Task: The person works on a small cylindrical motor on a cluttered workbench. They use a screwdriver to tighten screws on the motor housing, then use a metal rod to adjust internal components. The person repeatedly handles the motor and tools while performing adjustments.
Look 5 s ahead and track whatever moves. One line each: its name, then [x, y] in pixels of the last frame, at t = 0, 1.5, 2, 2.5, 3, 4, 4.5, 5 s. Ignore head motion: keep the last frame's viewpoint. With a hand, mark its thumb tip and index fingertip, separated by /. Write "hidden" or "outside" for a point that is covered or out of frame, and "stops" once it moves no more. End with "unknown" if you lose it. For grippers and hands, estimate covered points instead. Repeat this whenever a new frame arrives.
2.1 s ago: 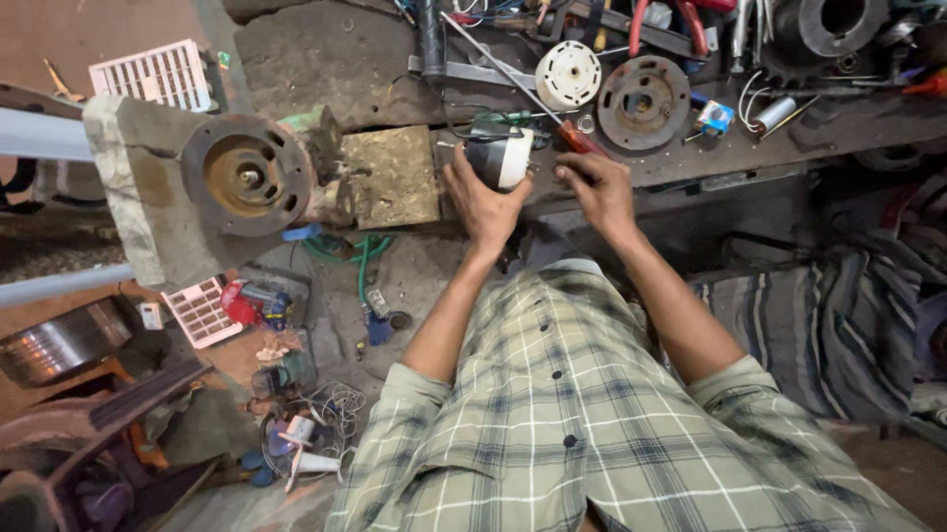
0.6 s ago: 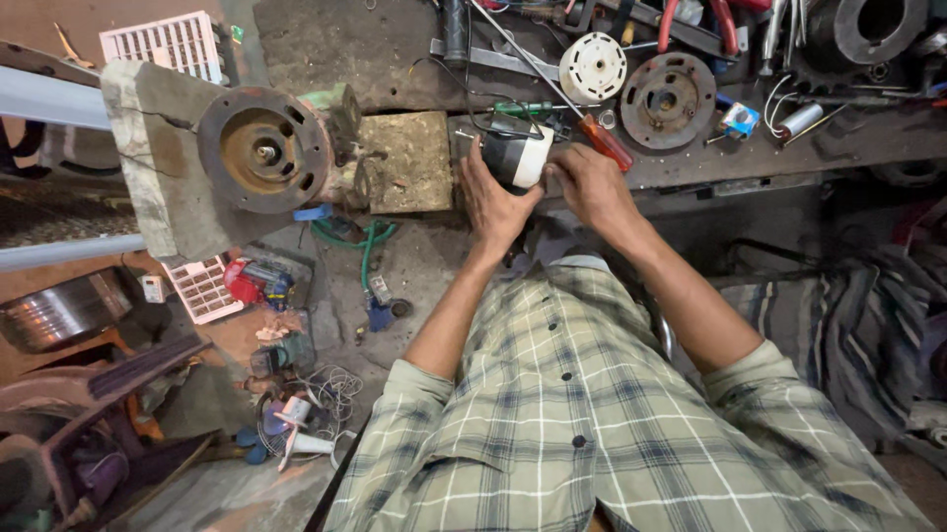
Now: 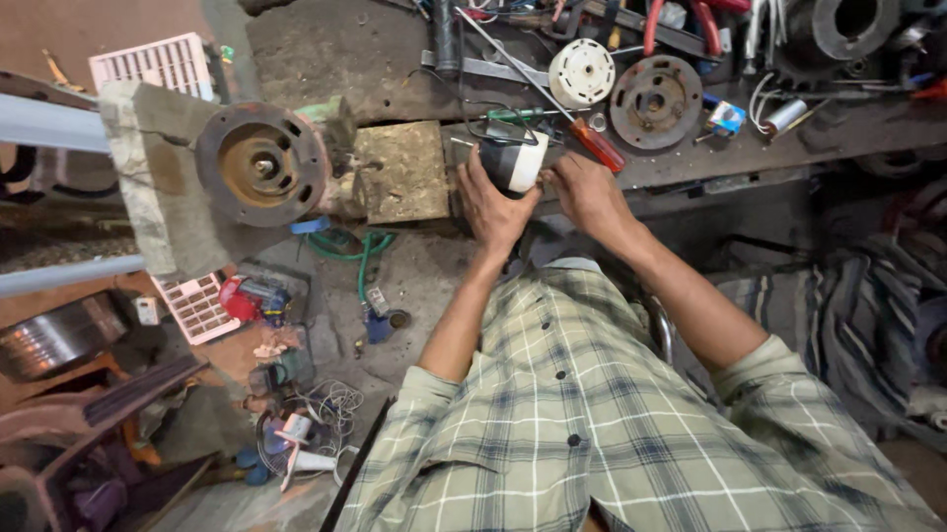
small black and white cylindrical motor: [512, 160] [496, 153] [497, 150] [495, 146] [488, 145] [493, 163] stops
left hand: [536, 183]/[472, 144] [510, 161]/[446, 135] [514, 158]/[451, 131] [516, 160]/[451, 129] [509, 157]/[449, 120] [506, 173]/[443, 144] [510, 168]/[445, 144] [517, 167]/[453, 141]
right hand: [545, 178]/[554, 174] [602, 117]/[604, 110] [525, 142]/[525, 133] [519, 145]/[519, 130] [509, 146]/[511, 133] [650, 146]/[655, 138] [528, 156]/[525, 133] [525, 157]/[523, 145]

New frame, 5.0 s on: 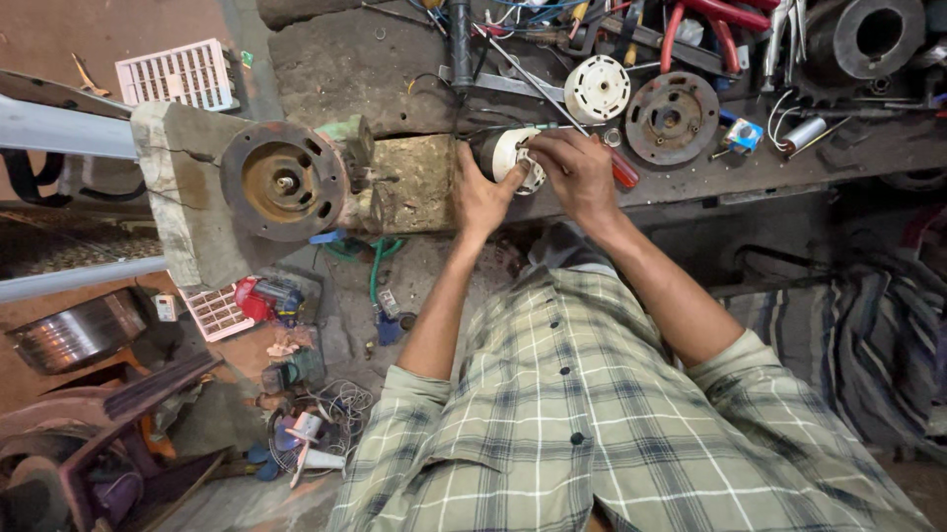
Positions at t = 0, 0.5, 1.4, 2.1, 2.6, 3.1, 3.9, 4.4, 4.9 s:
small black and white cylindrical motor: [507, 157] [504, 153] [524, 172] [519, 174] [521, 173] stops
left hand: [526, 165]/[462, 138] [525, 165]/[464, 136] [544, 194]/[488, 144] [541, 195]/[483, 147] [541, 195]/[484, 143] [543, 194]/[485, 146] [541, 194]/[485, 146] [544, 188]/[488, 140] [548, 190]/[490, 143]
right hand: [534, 155]/[532, 142] [524, 130]/[544, 141] [558, 182]/[562, 177] [554, 175]/[562, 191] [558, 175]/[562, 184] [556, 202]/[565, 184] [560, 205]/[566, 186] [561, 188]/[567, 174] [563, 174]/[566, 183]

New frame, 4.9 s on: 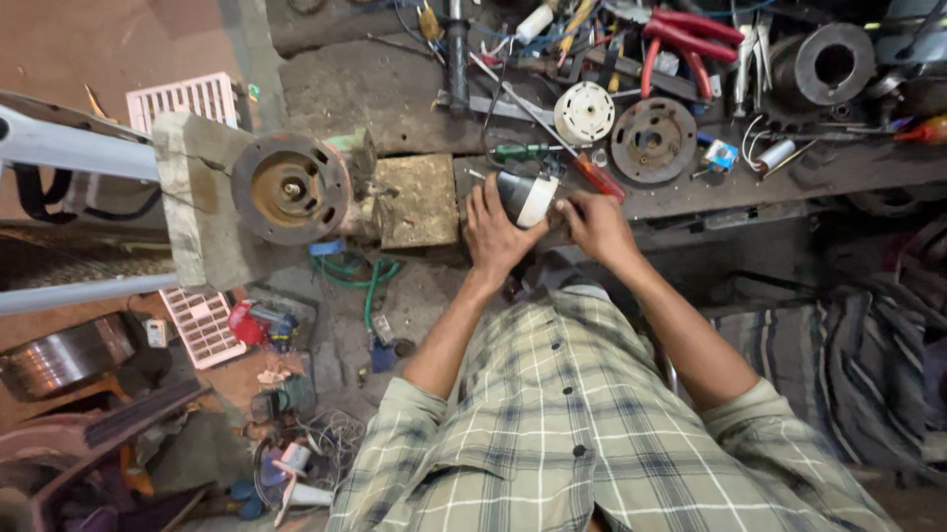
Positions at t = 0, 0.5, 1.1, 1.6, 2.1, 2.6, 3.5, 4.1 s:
right hand: [559, 203]/[562, 211] [549, 205]/[554, 217] [547, 193]/[545, 216] [549, 192]/[546, 216] [548, 196]/[546, 211] [547, 192]/[542, 216] [553, 232]/[561, 215] [565, 224]/[564, 209]

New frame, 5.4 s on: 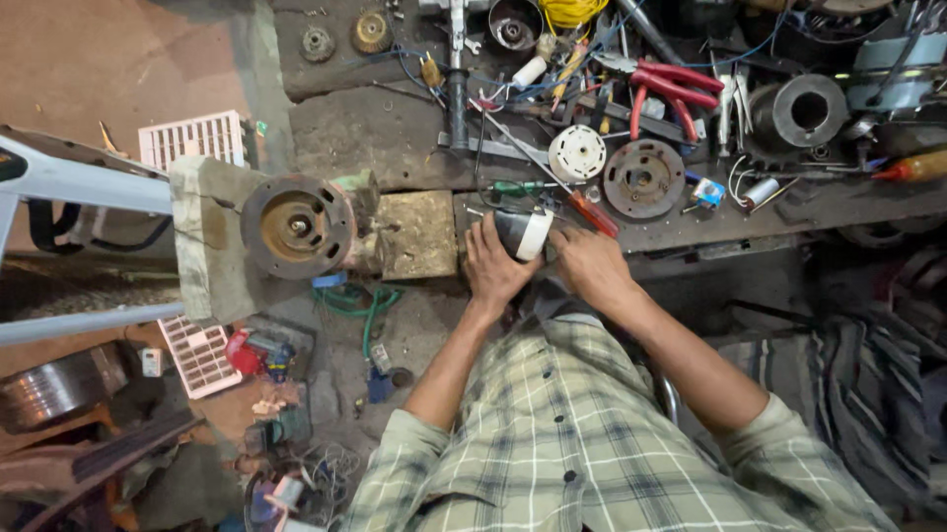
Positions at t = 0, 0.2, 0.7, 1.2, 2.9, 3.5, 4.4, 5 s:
small black and white cylindrical motor: [522, 233] [520, 235] [515, 237] [514, 237] [558, 203] [563, 204] [569, 199] [555, 211]
left hand: [540, 250]/[486, 207] [539, 258]/[485, 212] [536, 262]/[479, 217] [534, 259]/[478, 217] [563, 222]/[493, 200] [568, 222]/[498, 200] [574, 214]/[502, 192] [566, 231]/[504, 208]
right hand: [559, 255]/[558, 240] [555, 260]/[560, 247] [536, 239]/[536, 257] [538, 238]/[544, 247] outside outside outside [579, 220]/[575, 208]

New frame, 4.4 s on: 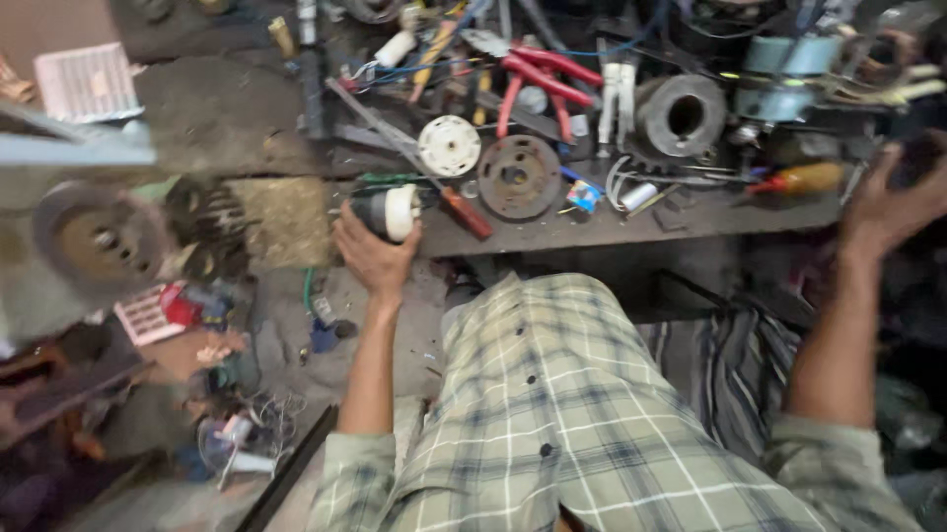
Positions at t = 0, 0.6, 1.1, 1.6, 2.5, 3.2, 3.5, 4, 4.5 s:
small black and white cylindrical motor: [385, 211] [392, 214] [377, 223] [368, 222] [351, 248] [362, 228] [355, 230] stops
long thin metal rod: [253, 65] [253, 65] [253, 65] [253, 65] [253, 65] [253, 65] [253, 65] [319, 144] [358, 212]
left hand: [422, 213]/[338, 192] [425, 225]/[355, 201] [415, 232]/[345, 193] [413, 241]/[341, 193] [386, 263]/[328, 216] [396, 253]/[338, 209] [361, 257]/[339, 237] [323, 218]/[318, 193] [323, 214]/[337, 206]
right hand: [855, 140]/[881, 121] [426, 219]/[425, 205] [406, 223]/[410, 220] [436, 211]/[424, 196] [476, 232]/[476, 219] [306, 125]/[303, 107] [260, 65]/[262, 53] [336, 154]/[341, 150] [390, 228]/[389, 221]

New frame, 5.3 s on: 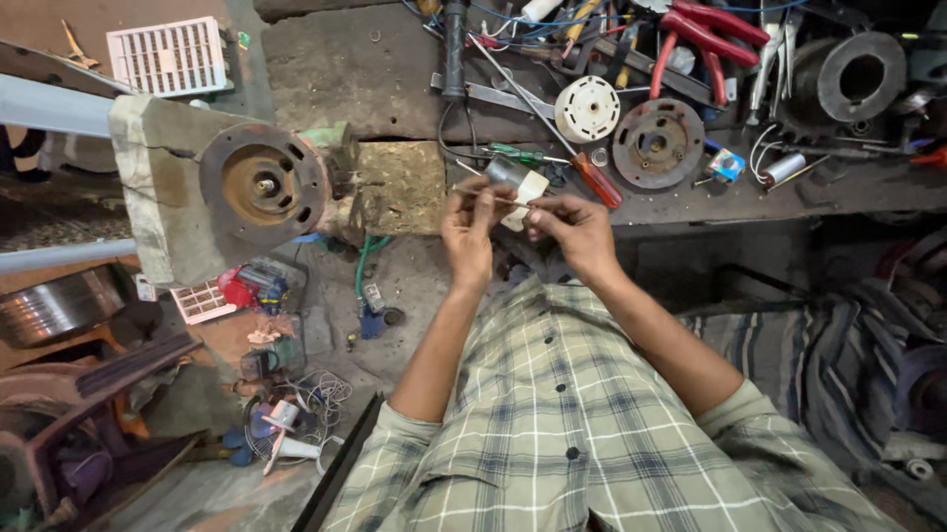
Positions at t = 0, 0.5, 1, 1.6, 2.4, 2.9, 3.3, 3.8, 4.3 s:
left hand: [486, 198]/[485, 186] [492, 203]/[491, 188] [489, 206]/[490, 192] [486, 198]/[485, 189] [491, 208]/[496, 196] [491, 206]/[491, 193] [488, 197]/[490, 185] [462, 192]/[469, 177] [459, 195]/[467, 182]

